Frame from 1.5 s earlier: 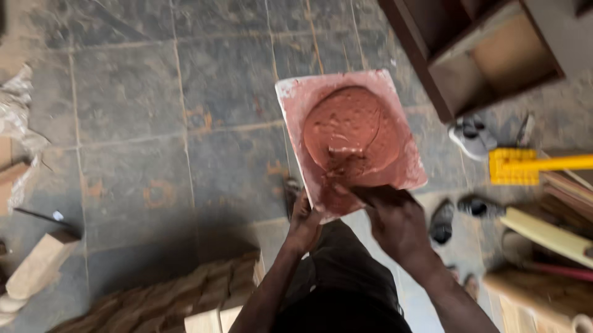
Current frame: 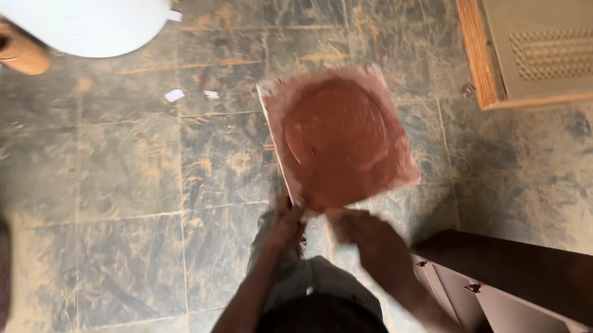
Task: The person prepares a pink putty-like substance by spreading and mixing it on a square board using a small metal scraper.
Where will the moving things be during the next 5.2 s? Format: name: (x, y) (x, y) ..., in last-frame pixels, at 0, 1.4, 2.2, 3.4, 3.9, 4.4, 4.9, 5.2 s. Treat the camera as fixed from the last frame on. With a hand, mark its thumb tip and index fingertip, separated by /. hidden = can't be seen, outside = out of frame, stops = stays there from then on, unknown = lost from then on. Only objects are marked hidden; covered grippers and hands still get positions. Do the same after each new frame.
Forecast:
square mixing board with pink putty: (337, 137) outside outside outside outside outside outside outside
small metal scraper: (341, 225) outside outside outside outside outside outside outside
left hand: (301, 194)/(305, 180) outside outside outside outside outside outside outside
right hand: (359, 233)/(345, 218) outside outside outside outside outside outside outside

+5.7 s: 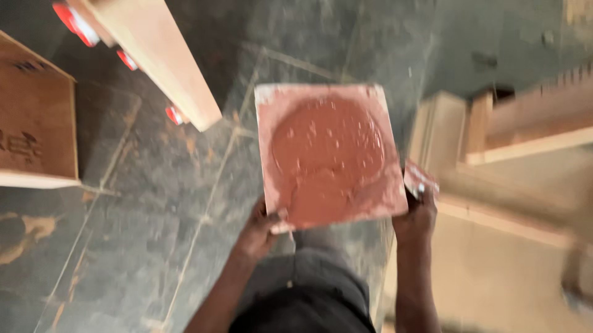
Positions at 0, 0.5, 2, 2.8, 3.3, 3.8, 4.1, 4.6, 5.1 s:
square mixing board with pink putty: (330, 154) (274, 8) outside outside outside outside outside outside outside
small metal scraper: (422, 180) (367, 17) outside outside outside outside outside outside outside
left hand: (283, 211)/(286, 189) (257, 68)/(253, 61) outside outside outside outside outside outside outside
right hand: (430, 184)/(416, 168) (374, 21)/(357, 20) outside outside outside outside outside outside outside

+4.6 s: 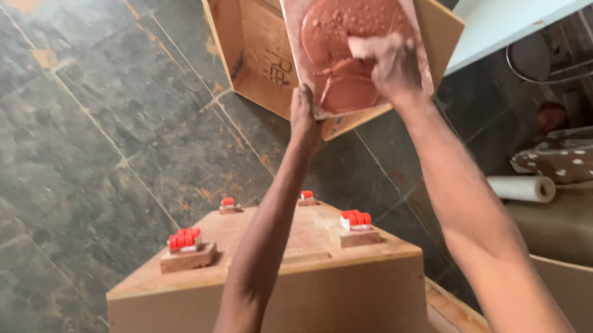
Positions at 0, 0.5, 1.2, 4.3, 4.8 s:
small metal scraper: (369, 47) (364, 61) (377, 36) (350, 22) (332, 23)
left hand: (301, 85)/(315, 87) (304, 85)/(318, 90) (307, 90)/(319, 99) (300, 72)/(303, 59) (297, 75)/(309, 62)
right hand: (382, 54)/(361, 47) (387, 64)/(364, 60) (396, 33)/(375, 31) (355, 28)/(353, 30) unknown

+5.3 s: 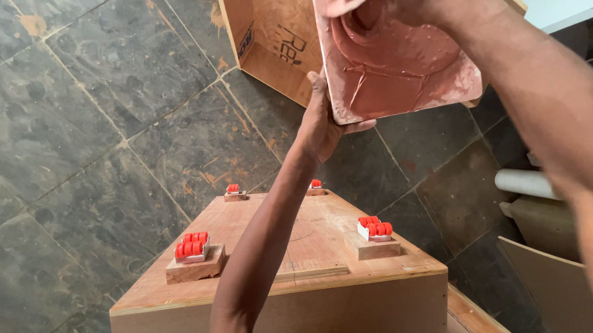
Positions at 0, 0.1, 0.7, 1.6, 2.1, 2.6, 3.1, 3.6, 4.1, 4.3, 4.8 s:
small metal scraper: (343, 6) (343, 31) (422, 44) (367, 126) (425, 82) (474, 44) (423, 53) (402, 120) (401, 85) (399, 88) (401, 91)
left hand: (311, 73)/(341, 58) (304, 73)/(339, 57) (299, 71)/(334, 54) (304, 73)/(335, 57) (324, 82)/(335, 67) (327, 82)/(332, 66) (331, 82)/(332, 65) (334, 87)/(336, 67) (343, 93)/(328, 69) (349, 111)/(330, 64) (302, 105)/(338, 66)
right hand: (371, 23)/(356, 30) (367, 30)/(353, 38) (454, 65)/(424, 69) (387, 140)/(368, 125) unknown

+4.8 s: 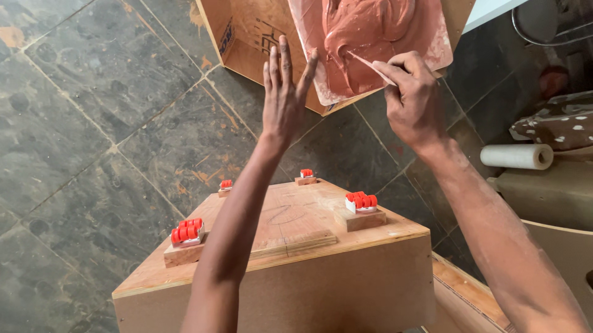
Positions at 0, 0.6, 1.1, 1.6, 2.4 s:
small metal scraper: (372, 67) (333, 29) (327, 61) (399, 26) (399, 58)
left hand: (284, 92)/(314, 50) (306, 114)/(305, 90) (327, 106)/(331, 96) (323, 103)/(328, 93) (333, 100)/(328, 80)
right hand: (390, 82)/(376, 63) (344, 40)/(341, 25) (347, 63)/(325, 64) (414, 48)/(401, 47) (423, 69)/(404, 59)

